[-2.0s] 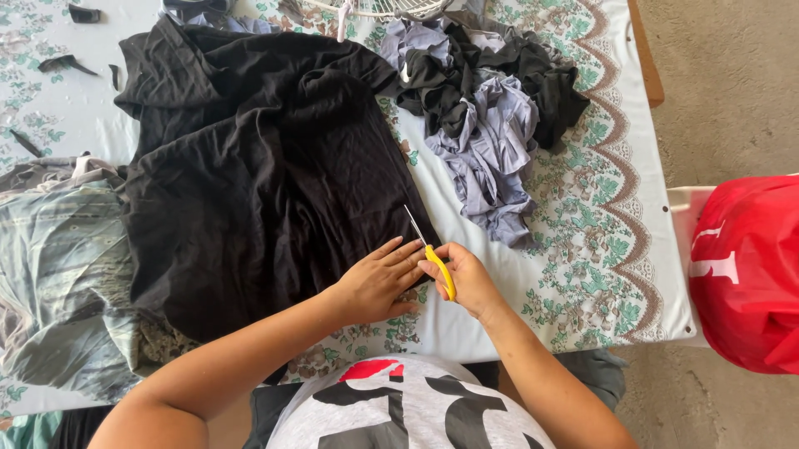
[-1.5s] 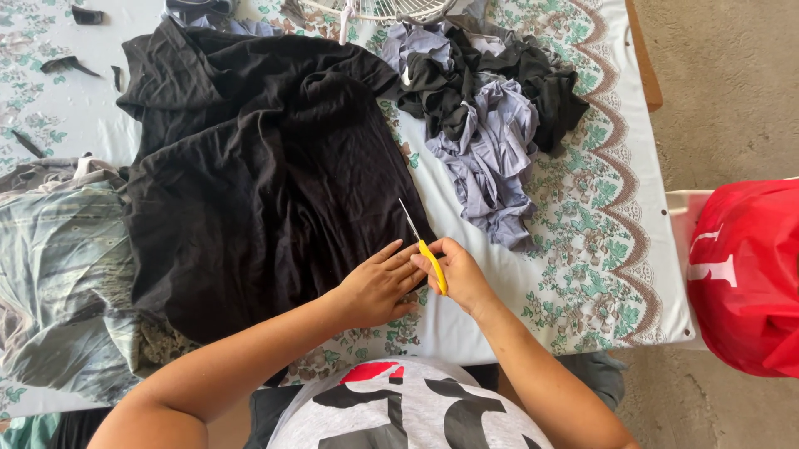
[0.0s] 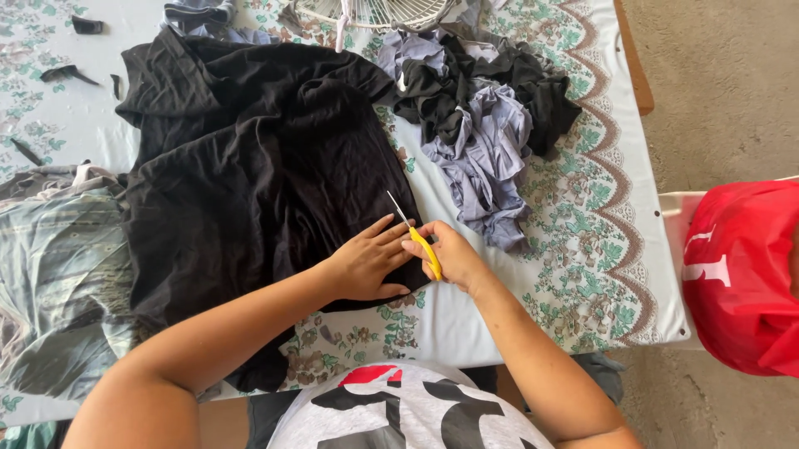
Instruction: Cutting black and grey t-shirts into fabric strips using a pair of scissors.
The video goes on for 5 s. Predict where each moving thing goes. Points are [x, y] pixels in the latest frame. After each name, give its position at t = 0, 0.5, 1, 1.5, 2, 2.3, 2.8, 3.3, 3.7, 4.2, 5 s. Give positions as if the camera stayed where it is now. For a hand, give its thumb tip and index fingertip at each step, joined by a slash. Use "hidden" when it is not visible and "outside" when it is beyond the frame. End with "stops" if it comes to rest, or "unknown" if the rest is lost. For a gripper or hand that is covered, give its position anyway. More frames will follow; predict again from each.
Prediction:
black t-shirt: [265, 187] [267, 186] [268, 188] [270, 189] [267, 189] [267, 189] [265, 194] [269, 197] [271, 201] stops
left hand: [406, 293]/[419, 243] [413, 314]/[428, 259] [414, 314]/[424, 263] [418, 316]/[422, 266] [418, 315]/[425, 264] [415, 312]/[429, 261] [402, 285]/[411, 232] [410, 309]/[420, 257] stops
right hand: [405, 243]/[417, 234] [413, 259]/[424, 252] [411, 247]/[422, 243] [407, 240]/[423, 237] [396, 226]/[411, 227] [402, 225]/[418, 223] [398, 235]/[411, 232] [409, 260]/[421, 252] [411, 258]/[425, 252] [408, 248]/[423, 246] [408, 241]/[422, 237]

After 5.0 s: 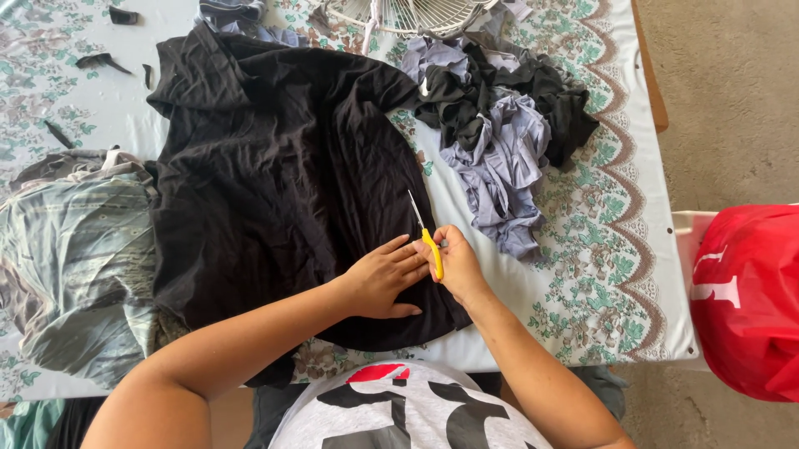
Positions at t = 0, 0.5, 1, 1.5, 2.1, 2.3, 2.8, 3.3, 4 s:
yellow-handled scissors: [426, 234] [424, 236] [426, 237] [424, 230] [420, 239] [419, 257] stops
black t-shirt: [288, 197] [286, 197] [289, 198] [289, 199] [287, 202] [283, 207] [281, 215] [286, 205] [287, 201]
left hand: [419, 314]/[434, 262] [416, 302]/[431, 252] [416, 309]/[432, 262] [419, 311]/[434, 264] [383, 232]/[376, 229] [385, 243]/[372, 240] [372, 131]/[370, 132] [388, 94]/[378, 81] [411, 168]/[420, 137]
right hand: [420, 242]/[434, 239] [417, 242]/[431, 241] [418, 242]/[433, 242] [416, 236]/[429, 233] [409, 250]/[424, 235] [410, 271]/[425, 248] [411, 280]/[427, 258] stops

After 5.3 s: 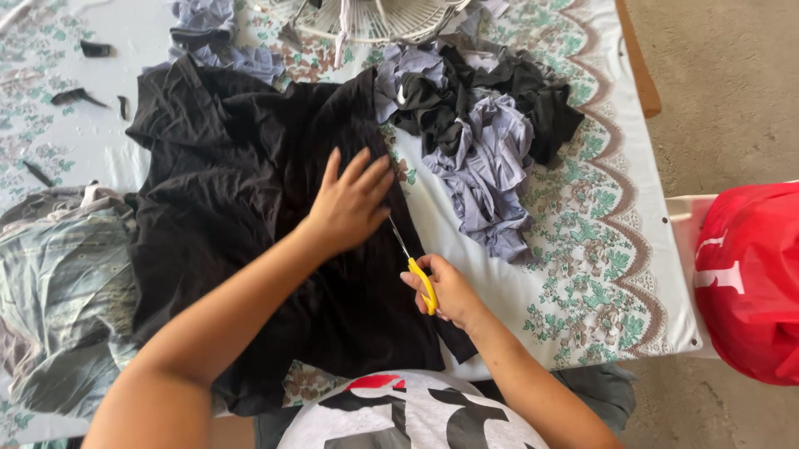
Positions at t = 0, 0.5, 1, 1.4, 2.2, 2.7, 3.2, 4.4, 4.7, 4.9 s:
yellow-handled scissors: [413, 266] [412, 255] [408, 250] [405, 250] [405, 241] [401, 245] [407, 254] [408, 240] stops
left hand: [384, 213]/[390, 175] [394, 313]/[406, 270] [402, 333]/[413, 265] [403, 334]/[410, 266] [403, 327]/[411, 265] [394, 299]/[399, 245] [399, 317]/[406, 261] [393, 298]/[404, 255] [392, 282]/[402, 239] [395, 293]/[406, 247]
right hand: [406, 274]/[416, 270] [407, 262]/[417, 262] [397, 258]/[409, 257] [391, 257]/[405, 257] [393, 243]/[411, 243] [393, 250]/[408, 247] [398, 262]/[413, 257] [399, 243]/[414, 242] [398, 241]/[414, 243] [399, 245]/[416, 249]

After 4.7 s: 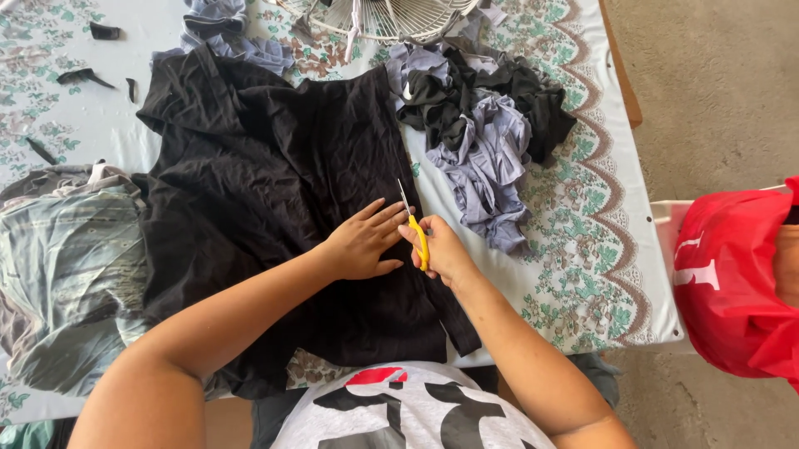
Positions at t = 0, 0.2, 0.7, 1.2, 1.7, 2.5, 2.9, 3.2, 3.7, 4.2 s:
left hand: [398, 265]/[408, 223] [401, 276]/[412, 232] [401, 280]/[411, 239] [489, 268]/[455, 244] [486, 286]/[467, 270] [395, 267]/[394, 250] [397, 284]/[411, 233] [401, 287]/[413, 235] [402, 291]/[417, 237] [403, 295]/[418, 241]

